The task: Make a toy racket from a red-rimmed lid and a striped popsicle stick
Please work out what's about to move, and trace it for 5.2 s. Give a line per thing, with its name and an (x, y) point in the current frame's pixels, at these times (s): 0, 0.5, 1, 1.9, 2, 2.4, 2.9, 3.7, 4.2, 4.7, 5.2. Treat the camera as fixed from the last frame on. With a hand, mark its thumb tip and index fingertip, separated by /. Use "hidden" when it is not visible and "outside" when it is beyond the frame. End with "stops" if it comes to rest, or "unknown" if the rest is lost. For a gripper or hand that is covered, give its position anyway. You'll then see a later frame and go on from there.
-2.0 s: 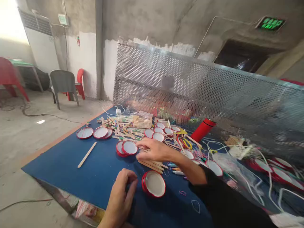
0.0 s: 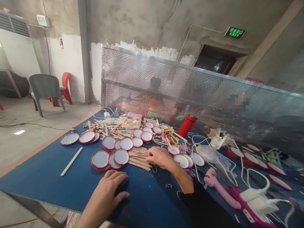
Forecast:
wooden popsicle stick: hidden hidden (123, 156) (143, 171) (142, 172) (146, 174) (146, 175) (144, 173) (146, 175) (146, 175) (152, 183)
wooden popsicle stick: hidden hidden (142, 162) (146, 151) stops
white marker with green end: (168, 169) (168, 169) (168, 169) hidden hidden hidden (175, 160) (176, 166) (176, 166) (176, 166) (174, 160)
orange pen: (170, 164) (170, 164) (170, 164) hidden hidden hidden hidden (188, 171) stops
left hand: (127, 193)/(132, 182) (141, 173)/(142, 179) (131, 161)/(130, 170) (148, 173)/(147, 174) (147, 173)/(147, 175) (150, 177)/(151, 179) (151, 178)/(151, 180) (149, 176)/(149, 177) (151, 178)/(152, 181) (152, 179)/(152, 180) (158, 187)/(154, 188)
right hand: (149, 157)/(148, 158) (154, 161)/(153, 167) (138, 182)/(134, 185) (172, 161)/(168, 159) (170, 168)/(168, 160) (167, 167)/(166, 160) (177, 162)/(179, 157) (184, 160)/(176, 155) (175, 152)/(176, 146) (170, 145)/(170, 141) (171, 163)/(173, 159)

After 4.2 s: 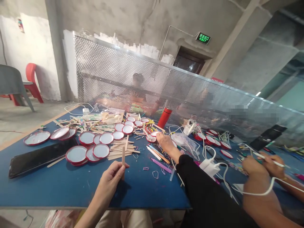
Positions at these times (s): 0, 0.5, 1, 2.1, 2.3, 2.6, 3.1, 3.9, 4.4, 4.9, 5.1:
wooden popsicle stick: (123, 163) (123, 163) (128, 169) (129, 175) (129, 177) (131, 176) stops
white marker with green end: (154, 153) (154, 153) (152, 149) (147, 166) (156, 169) (151, 188) (145, 181) stops
left hand: (127, 164)/(129, 167) (127, 164)/(129, 167) (133, 170)/(131, 173) (130, 179)/(130, 182) (131, 180)/(129, 185) (130, 181)/(129, 187) (130, 178)/(127, 187) stops
right hand: (154, 142)/(155, 137) (148, 136)/(149, 133) (150, 152)/(152, 148) (149, 159)/(147, 155) (151, 165)/(152, 158) (149, 179)/(141, 172) (144, 173)/(140, 171) (141, 173)/(137, 171) stops

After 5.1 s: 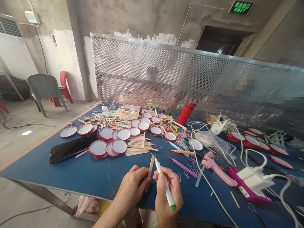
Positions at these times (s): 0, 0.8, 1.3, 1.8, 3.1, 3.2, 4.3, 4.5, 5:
right hand: (160, 172)/(158, 169) (161, 173)/(159, 170) (162, 171)/(160, 169) (162, 172)/(158, 170) (162, 172)/(158, 170) (164, 172)/(160, 171) (166, 174)/(162, 172) (164, 175)/(161, 171) (160, 174)/(159, 172)

